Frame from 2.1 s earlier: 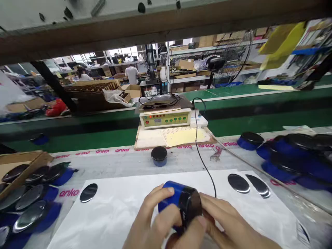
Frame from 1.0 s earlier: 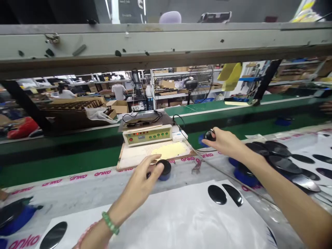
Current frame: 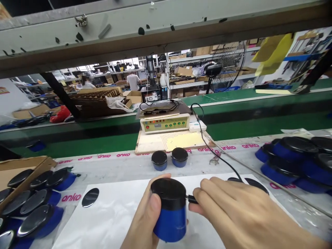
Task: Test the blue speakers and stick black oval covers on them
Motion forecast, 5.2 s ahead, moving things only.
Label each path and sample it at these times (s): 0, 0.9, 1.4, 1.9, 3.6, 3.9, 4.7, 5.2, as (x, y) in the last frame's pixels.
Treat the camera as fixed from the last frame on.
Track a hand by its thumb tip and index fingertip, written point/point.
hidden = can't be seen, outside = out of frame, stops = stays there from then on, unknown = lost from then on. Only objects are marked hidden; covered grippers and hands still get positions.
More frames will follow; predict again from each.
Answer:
blue speaker with black top: (169, 209) (167, 216) (166, 221) (121, 193) (152, 160) stops
blue speaker with black top: hidden hidden hidden hidden hidden (199, 174) (183, 200) (194, 213)
black test cable: (204, 142) (189, 147) (189, 146) (209, 141) (218, 146) (226, 140) (192, 147) (194, 147)
right hand: (197, 199)/(204, 216) (198, 211)/(188, 216) (202, 213)/(191, 222) (220, 192)/(217, 191) (258, 236)/(260, 248) (252, 191)/(264, 208) (202, 198)/(202, 211) (204, 212)/(202, 229)

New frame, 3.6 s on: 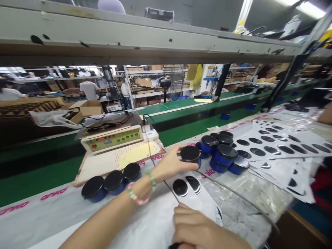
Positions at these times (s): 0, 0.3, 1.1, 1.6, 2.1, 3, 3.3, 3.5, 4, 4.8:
blue speaker with black top: hidden (119, 202) outside outside outside (147, 169) stops
blue speaker with black top: (226, 154) (226, 154) (226, 154) (226, 154) (226, 154) (174, 192) (129, 225) (79, 244) outside outside
black test cable: (151, 158) (141, 157) (113, 172) (112, 172) hidden hidden hidden (100, 168) (94, 175) (119, 167)
right hand: (170, 246)/outside (158, 205)/(167, 218) (124, 229)/(124, 245) outside unknown

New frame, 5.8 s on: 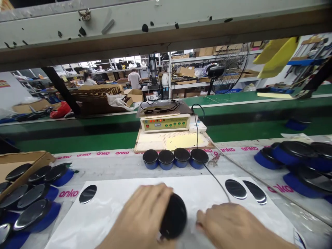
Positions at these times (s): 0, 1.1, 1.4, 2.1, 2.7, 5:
blue speaker with black top: (166, 159) (166, 160) (164, 161) (160, 196) (165, 207) (187, 218)
blue speaker with black top: (150, 159) (145, 159) (148, 166) (151, 159) stops
blue speaker with black top: (171, 216) (199, 179) stops
black test cable: (197, 144) (217, 147) stops
left hand: (165, 216)/(165, 185) (153, 164)/(146, 147) (154, 173)/(147, 153) (175, 216)/(162, 171) (177, 227)/(163, 176) (195, 240)/(177, 193)
right hand: (217, 225)/(211, 231) (168, 169)/(165, 148) (164, 169)/(157, 153) (173, 196)/(156, 172) (175, 205)/(162, 182) unknown

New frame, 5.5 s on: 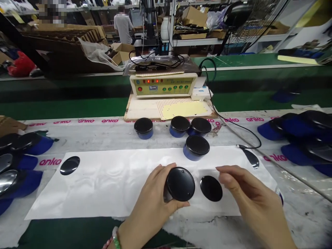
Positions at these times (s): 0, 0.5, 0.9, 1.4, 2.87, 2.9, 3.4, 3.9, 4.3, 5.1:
blue speaker with black top: (179, 127) (179, 127) (179, 127) (179, 127) (179, 127) (179, 127) (179, 124) (128, 206) (95, 189) (107, 186)
blue speaker with black top: (179, 185) (178, 185) (181, 182) (181, 183) hidden hidden (93, 100) stops
black oval cover: (211, 188) (194, 184) (183, 181) (181, 182) hidden hidden (92, 97) stops
black oval cover: (70, 165) (70, 165) (70, 165) (70, 165) (70, 165) (70, 165) (70, 165) (70, 165) (70, 165) (47, 169)
white backing sheet: (158, 183) (158, 183) (158, 183) (158, 183) hidden hidden (163, 175) stops
left hand: (186, 200)/(175, 166) (184, 199)/(175, 166) (186, 199)/(175, 165) (188, 199)/(176, 165) (117, 86)/(124, 80) (124, 89)/(130, 81) (185, 141)/(188, 110) (107, 234)/(104, 201) (79, 216)/(75, 188) (105, 202)/(91, 180)

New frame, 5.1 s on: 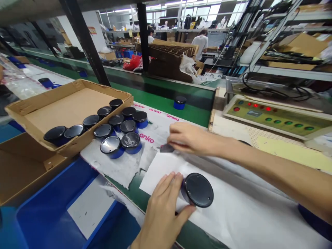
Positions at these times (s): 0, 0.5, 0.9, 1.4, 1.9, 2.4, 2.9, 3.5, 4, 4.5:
blue speaker with black top: (197, 191) (211, 197) (223, 204) (225, 204) (226, 204) (232, 204) (218, 170) (220, 103) stops
blue speaker with black top: (244, 144) (244, 144) (244, 144) (244, 144) (244, 144) (244, 144) (244, 144) (244, 144) (242, 149) (257, 147)
blue speaker with black top: outside outside outside outside outside outside outside outside outside (310, 183)
blue speaker with black top: (317, 220) (317, 220) (317, 220) (317, 220) (317, 220) (317, 220) (317, 220) outside (265, 157) (275, 162)
black oval cover: (167, 148) (249, 178) (255, 205) (232, 202) (233, 202) (236, 203) (231, 169) (226, 125) (222, 97) (222, 97)
left hand: (186, 204)/(182, 174) (206, 210)/(200, 177) (221, 220)/(211, 182) (224, 221)/(212, 182) (226, 222)/(212, 182) (226, 217)/(225, 182) (208, 168)/(218, 155) (234, 113)/(229, 106) (246, 156)/(253, 140) (303, 188)/(313, 154)
right hand: (172, 145)/(169, 148) (270, 181)/(260, 165) (262, 193)/(263, 207) (241, 191)/(244, 208) (241, 196)/(247, 209) (240, 197)/(248, 215) outside outside (287, 175)/(280, 161) outside

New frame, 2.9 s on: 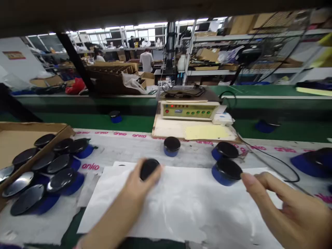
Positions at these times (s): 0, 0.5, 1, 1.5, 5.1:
blue speaker with black top: (150, 171) (144, 114) stops
blue speaker with black top: (172, 146) (172, 146) (171, 144) (172, 141) (193, 143)
blue speaker with black top: (225, 151) (225, 151) (225, 151) (209, 152) (234, 150)
blue speaker with black top: (227, 172) (229, 173) (189, 144) (193, 145) (212, 143)
black oval cover: (149, 168) (145, 132) (142, 109) stops
black test cable: (244, 142) (244, 142) (244, 142) (244, 142) (241, 124)
left hand: (147, 172)/(153, 156) (159, 118)/(157, 112) (174, 149)/(177, 134) (204, 158)/(203, 132) (242, 187)/(248, 161)
right hand: (243, 178)/(261, 203) (233, 186)/(225, 160) (195, 153)/(191, 144) (216, 142)/(212, 133) (320, 208)/(308, 198)

